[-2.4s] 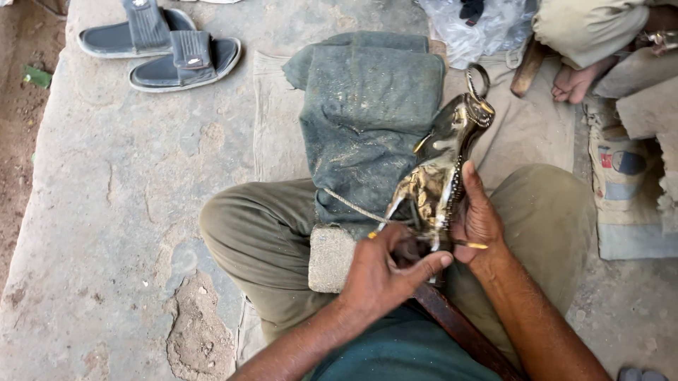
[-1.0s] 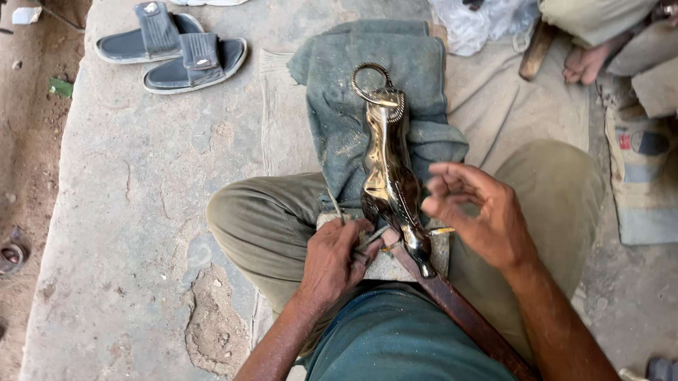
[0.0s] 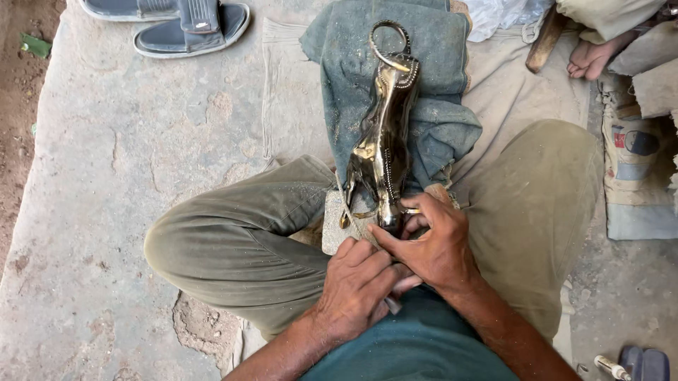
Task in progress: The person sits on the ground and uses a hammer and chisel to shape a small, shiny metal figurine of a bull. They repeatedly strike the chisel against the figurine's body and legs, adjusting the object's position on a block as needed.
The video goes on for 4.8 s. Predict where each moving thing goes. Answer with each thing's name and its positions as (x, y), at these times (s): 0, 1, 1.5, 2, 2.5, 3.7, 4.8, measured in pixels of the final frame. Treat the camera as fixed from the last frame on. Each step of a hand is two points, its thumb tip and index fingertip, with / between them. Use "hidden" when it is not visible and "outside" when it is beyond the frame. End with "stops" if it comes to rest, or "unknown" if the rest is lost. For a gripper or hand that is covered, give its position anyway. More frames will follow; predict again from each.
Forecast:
shiny brass bull figurine: (388, 138) (408, 174) (404, 182) (393, 172) (422, 155) (427, 149) (427, 149)
small steel chisel: (390, 304) (374, 144) (389, 154) (357, 171) (375, 150) (432, 111) (404, 117)
flat wooden mallet stick: (441, 197) (441, 197) (441, 197) (441, 197) (441, 197) (621, 201) (494, 85)
thin rope loop: (343, 199) (425, 139) (429, 151) (409, 147) (417, 133) hidden (392, 101)
left hand: (406, 287)/(403, 272) (401, 144)/(395, 135) (405, 144)/(395, 149) (374, 160)/(367, 148) (390, 153)/(388, 139) (433, 142)/(422, 123) (417, 141)/(403, 111)
right hand: (379, 226)/(404, 206) (413, 243)/(423, 245) (404, 259)/(410, 247) (387, 266)/(378, 234) (427, 259)/(428, 250) (576, 212)/(586, 189) (565, 156)/(545, 123)

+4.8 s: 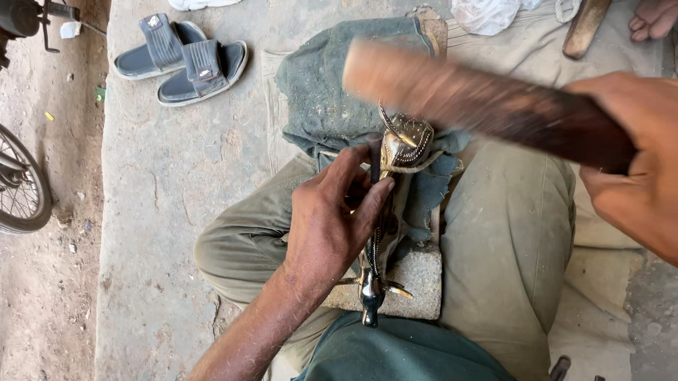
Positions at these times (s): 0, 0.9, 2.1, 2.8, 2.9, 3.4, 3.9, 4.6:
small steel chisel: (375, 164) (392, 168) (403, 172) (398, 177) (399, 173) (399, 174) (394, 191) (406, 181)
flat wooden mallet stick: (493, 106) (534, 103) (626, 114) (595, 100) (513, 144) (587, 121) (505, 170) (643, 243)
left hand: (391, 188)/(373, 158) (392, 196)/(387, 166) (398, 204)/(398, 165) (393, 207)/(391, 174) (393, 204)/(392, 169) (393, 208)/(394, 172) (392, 212)/(390, 179) (391, 218)/(398, 175)
right hand: (606, 174)/(577, 134) (574, 137)/(581, 135) (585, 176)/(592, 152) (585, 191)/(562, 162) (583, 190)/(559, 157) (567, 187)/(548, 155) (574, 199)/(564, 174) (596, 215)/(599, 197)

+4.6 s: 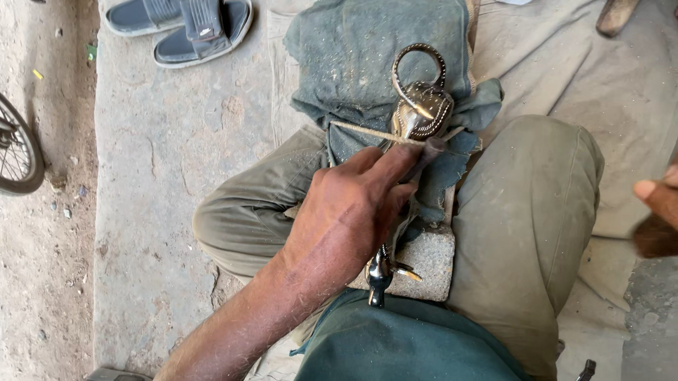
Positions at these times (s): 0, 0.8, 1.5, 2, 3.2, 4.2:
small steel chisel: (424, 159) (341, 162) (443, 119) (469, 131) (492, 118) (411, 160)
flat wooden mallet stick: (657, 235) (585, 217) outside outside outside outside
left hand: (404, 197)/(416, 152) (364, 184)/(354, 172) (446, 164)/(446, 124) (454, 173)/(466, 111) (475, 169)/(492, 104) (418, 202)/(415, 153)
right hand: (607, 205)/(613, 187) (571, 282)/(590, 260) outside outside outside outside

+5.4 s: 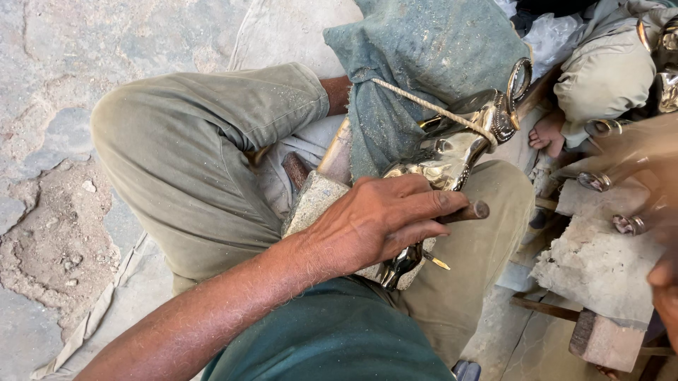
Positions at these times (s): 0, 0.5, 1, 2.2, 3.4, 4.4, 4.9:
small steel chisel: (462, 213) (466, 209) (461, 205) (386, 172) (394, 117) (448, 148) (451, 156)
flat wooden mallet stick: (648, 180) (600, 218) outside (509, 181) (463, 221) (505, 157) (451, 198)
left hand: (443, 237)/(465, 196) (448, 236)/(469, 194) (447, 233)/(469, 194) (406, 205)/(396, 175) (395, 154)/(394, 120) (433, 176)/(449, 134) (435, 180)/(456, 145)
right hand: (601, 237)/(611, 231) (617, 248)/(628, 241) (635, 250)/(645, 240) (445, 241)/(460, 217) (439, 247)/(451, 213) (458, 212)/(466, 203) (441, 245)/(441, 230)

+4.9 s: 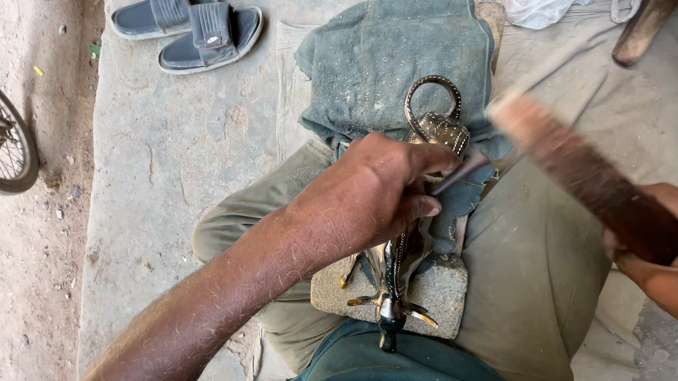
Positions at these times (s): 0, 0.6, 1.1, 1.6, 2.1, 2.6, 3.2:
small steel chisel: (458, 175) (463, 183) (465, 183) (464, 182) (462, 190) stops
flat wooden mallet stick: (588, 180) (644, 165) (596, 198) (631, 177) (612, 188) (606, 190) (660, 218)
left hand: (445, 208)/(463, 160) (443, 213)/(468, 170) (443, 213)/(470, 166) (439, 216)/(467, 163) (442, 219)/(467, 174) stops
right hand: (593, 247)/(588, 227) (596, 266)/(577, 246) (596, 246)/(598, 239) (591, 250)/(609, 249) (609, 276)/(606, 255) (610, 269)/(610, 253) (612, 266)/(616, 261)

